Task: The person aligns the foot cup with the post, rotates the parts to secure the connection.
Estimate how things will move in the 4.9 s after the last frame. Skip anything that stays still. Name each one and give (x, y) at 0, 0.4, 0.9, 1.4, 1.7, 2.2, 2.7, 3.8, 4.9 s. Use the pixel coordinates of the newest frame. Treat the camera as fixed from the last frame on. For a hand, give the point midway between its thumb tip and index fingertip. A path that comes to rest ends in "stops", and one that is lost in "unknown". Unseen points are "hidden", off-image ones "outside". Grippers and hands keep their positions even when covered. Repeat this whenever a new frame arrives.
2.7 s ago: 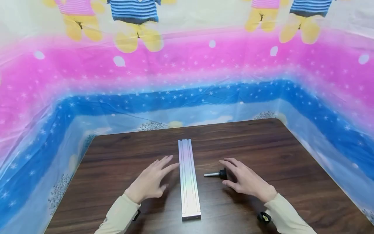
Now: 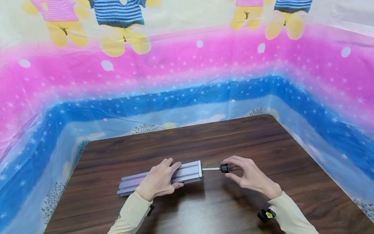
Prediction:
silver aluminum extrusion post: (161, 178) (159, 179) (159, 179) (159, 180) (159, 181) (158, 181) (157, 182) (155, 183) (153, 182)
black foot cup with threaded rod: (220, 169) (217, 167) (215, 164) (216, 166) (216, 167) (215, 167) (214, 167) (214, 169) (212, 166)
left hand: (179, 171) (178, 172) (176, 172) (176, 173) (176, 174) (176, 174) (175, 174) (174, 175) (172, 174)
right hand: (218, 167) (215, 163) (215, 160) (215, 162) (218, 163) (214, 162) (213, 162) (215, 166) (210, 164)

